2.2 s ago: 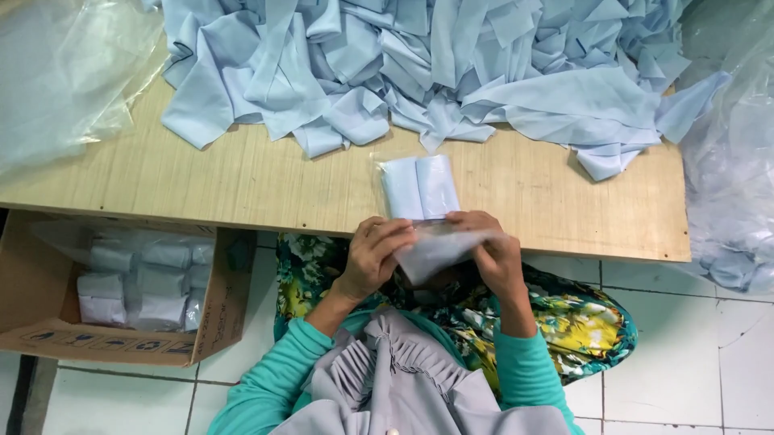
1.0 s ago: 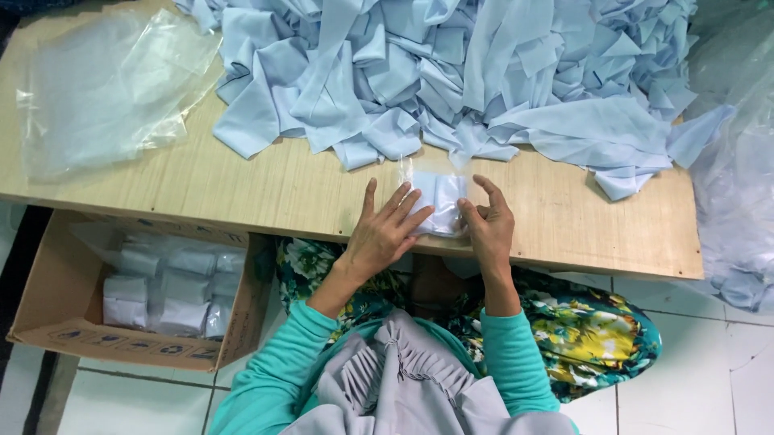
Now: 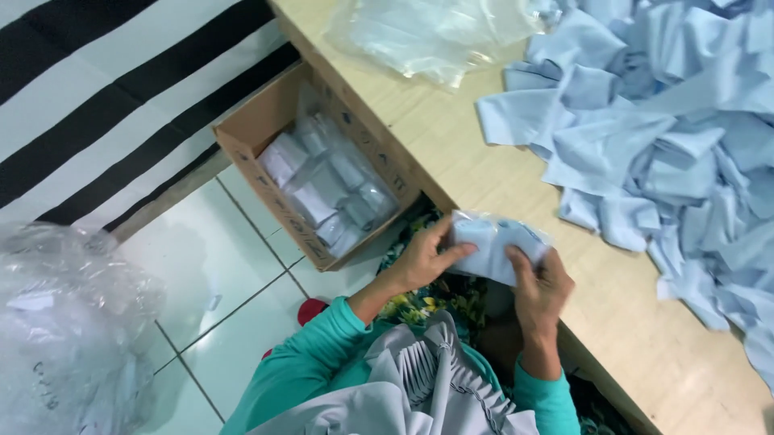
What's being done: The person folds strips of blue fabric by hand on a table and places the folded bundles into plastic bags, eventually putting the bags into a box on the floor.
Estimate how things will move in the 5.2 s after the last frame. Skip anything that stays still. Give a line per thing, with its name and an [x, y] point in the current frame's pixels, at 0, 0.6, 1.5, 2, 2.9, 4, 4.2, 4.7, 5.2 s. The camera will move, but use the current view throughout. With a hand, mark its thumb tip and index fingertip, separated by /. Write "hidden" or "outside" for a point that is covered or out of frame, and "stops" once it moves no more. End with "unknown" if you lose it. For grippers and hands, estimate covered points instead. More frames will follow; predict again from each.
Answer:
clear plastic bag of folded blue fabric: [497, 248] [344, 198] [363, 189] [371, 198] stops
wide blue fabric strip with curved edge: outside outside outside outside outside [715, 312] [696, 303] [676, 344] [670, 342]
left hand: [478, 248]/[478, 218] [327, 204]/[301, 183] [364, 220]/[359, 204] [533, 239]/[549, 232] [768, 302]/[772, 296] [584, 234]/[617, 225] [576, 227]/[602, 221] [555, 238]/[583, 235] [552, 243]/[582, 232]
right hand: [513, 252]/[520, 258] [361, 206]/[351, 188] [380, 193]/[374, 184] [584, 279]/[588, 260] outside [754, 354]/outside [749, 356]/[756, 362] [745, 418]/[771, 426] [660, 356]/[683, 368]

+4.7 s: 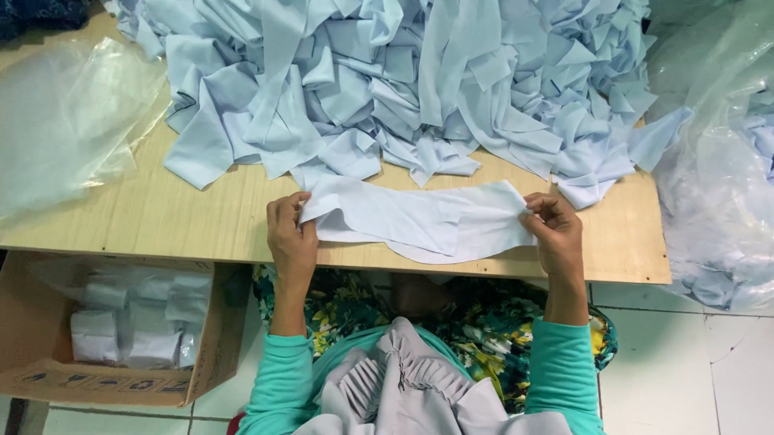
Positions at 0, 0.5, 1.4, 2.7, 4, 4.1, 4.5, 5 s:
wide blue fabric strip with curved edge: [420, 220] [420, 220] [430, 223] [440, 217] stops
narrow blue fabric strip: hidden hidden hidden hidden [588, 165] [588, 165] [602, 155] [557, 147]
left hand: [301, 216]/[309, 199] [306, 219]/[310, 197] [354, 210]/[357, 195] [340, 189]/[346, 184] [404, 181]/[408, 168] [450, 184]/[457, 171] [530, 180]/[537, 171] [517, 146]/[515, 142]
right hand: [520, 216]/[531, 208] [449, 224]/[469, 217] [522, 208]/[530, 188] [535, 201]/[547, 186] [610, 169]/[616, 164] [605, 155]/[616, 157] [616, 145]/[621, 145] [512, 174]/[508, 167]

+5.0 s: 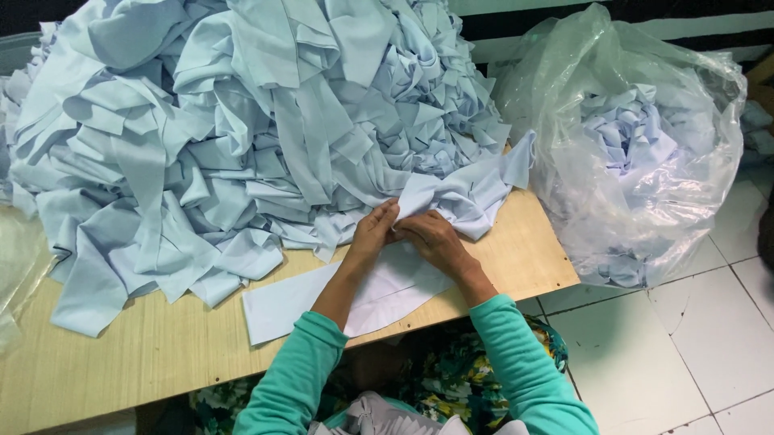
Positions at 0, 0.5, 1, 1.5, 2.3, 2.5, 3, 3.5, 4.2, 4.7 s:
narrow blue fabric strip: [429, 197] [410, 199] [392, 195] [412, 196] [364, 304] [363, 311] [360, 314] [358, 312] [357, 306] [356, 305]
left hand: [397, 205]/[400, 200] [363, 194]/[366, 187] [330, 194]/[320, 170] [343, 193]/[336, 189] [277, 326]/[281, 313] [275, 341]/[272, 325] [277, 345]/[262, 324] [271, 345]/[259, 328] [264, 340]/[252, 324] [259, 339]/[249, 322]
right hand: [401, 231]/[394, 226] [403, 229]/[397, 218] [448, 201]/[440, 190] [482, 191]/[478, 186] [442, 277]/[440, 259] [441, 284]/[443, 260] [450, 277]/[456, 251] [448, 270]/[455, 245] stops

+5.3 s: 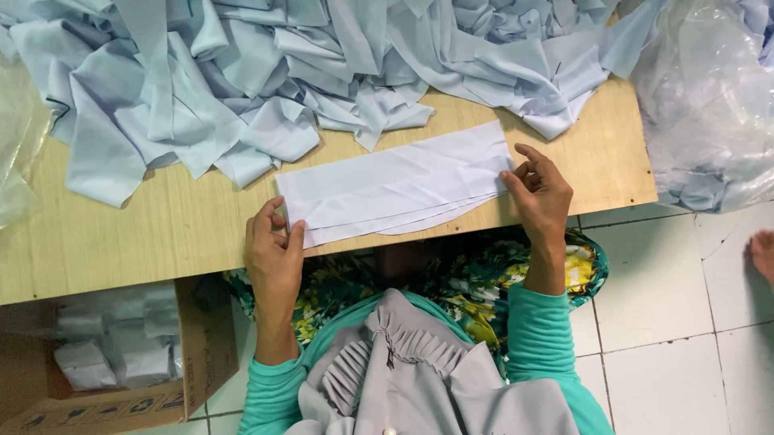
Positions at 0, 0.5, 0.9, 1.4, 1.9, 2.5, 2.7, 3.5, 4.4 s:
narrow blue fabric strip: [400, 202] [401, 203] [401, 202] [411, 201] [416, 199] [413, 202] [399, 206] [400, 203] [408, 201]
left hand: [296, 224]/[278, 201] [298, 222]/[280, 201] [300, 223]/[283, 201] [317, 223]/[300, 198] [325, 228]/[315, 201] [317, 219]/[315, 200] [266, 219]/[260, 196] [324, 227]/[323, 219] [411, 222]/[403, 217]
right hand: [503, 174]/[519, 147] [508, 173]/[521, 148] [485, 175]/[489, 156] [326, 206]/[319, 175] [347, 207]/[337, 166] [347, 209]/[333, 167] [315, 220]/[295, 179] [468, 204]/[464, 195] [426, 218]/[428, 208]

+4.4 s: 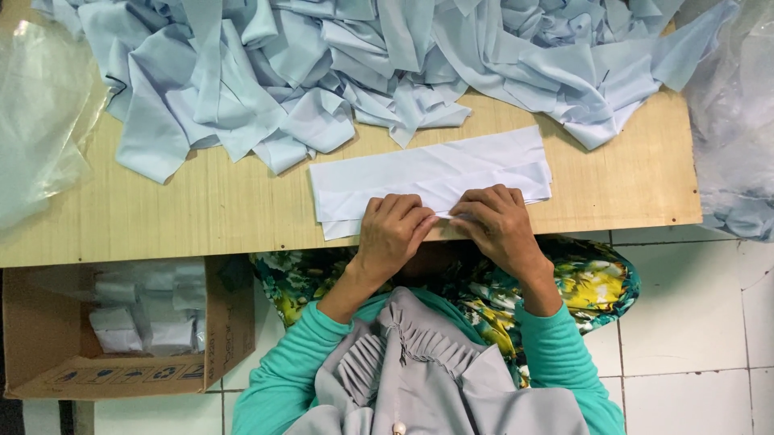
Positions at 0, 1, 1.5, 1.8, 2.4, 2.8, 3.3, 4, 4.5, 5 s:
left hand: [437, 220]/[429, 215] [381, 221]/[388, 202] [327, 211]/[334, 200] [406, 226]/[418, 208] [458, 240]/[453, 194] [456, 240]/[451, 195] [457, 240]/[450, 195] [457, 240]/[449, 193] [432, 237]/[414, 190] [391, 229]/[375, 182]
right hand: [453, 217]/[455, 208] [469, 186]/[470, 184] [470, 179]/[467, 176] [468, 178]/[465, 174] [468, 172]/[465, 170] [459, 188]/[455, 182] [541, 169]/[540, 162] [472, 191]/[465, 179] [456, 185]/[453, 176] [458, 185]/[455, 178]

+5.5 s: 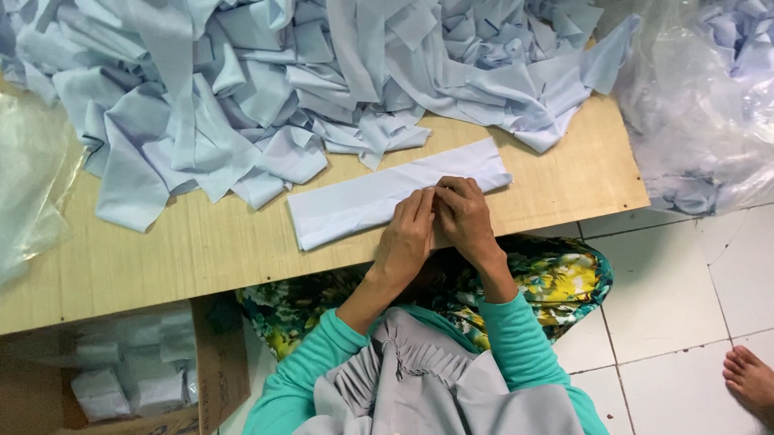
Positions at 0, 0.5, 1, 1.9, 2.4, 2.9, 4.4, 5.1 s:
wide blue fabric strip with curved edge: [397, 192] [397, 193] [392, 195] [378, 196] [380, 196] [379, 195] [381, 197] [375, 203]
narrow blue fabric strip: [399, 207] [400, 208] [395, 209] [381, 211] [383, 210] [383, 209] [384, 211] [374, 217]
left hand: [433, 217]/[433, 189] [464, 223]/[462, 190] [474, 218]/[470, 180] [454, 219]/[438, 195] [453, 217]/[437, 191] [451, 217]/[438, 187] [447, 218]/[441, 189] [437, 200]/[429, 202]
right hand: [437, 197]/[432, 191] [503, 182]/[517, 173] [482, 185]/[501, 183] [466, 198]/[468, 158] [463, 194]/[457, 185] [455, 197]/[450, 191] [463, 194]/[480, 187] [451, 202]/[453, 179]

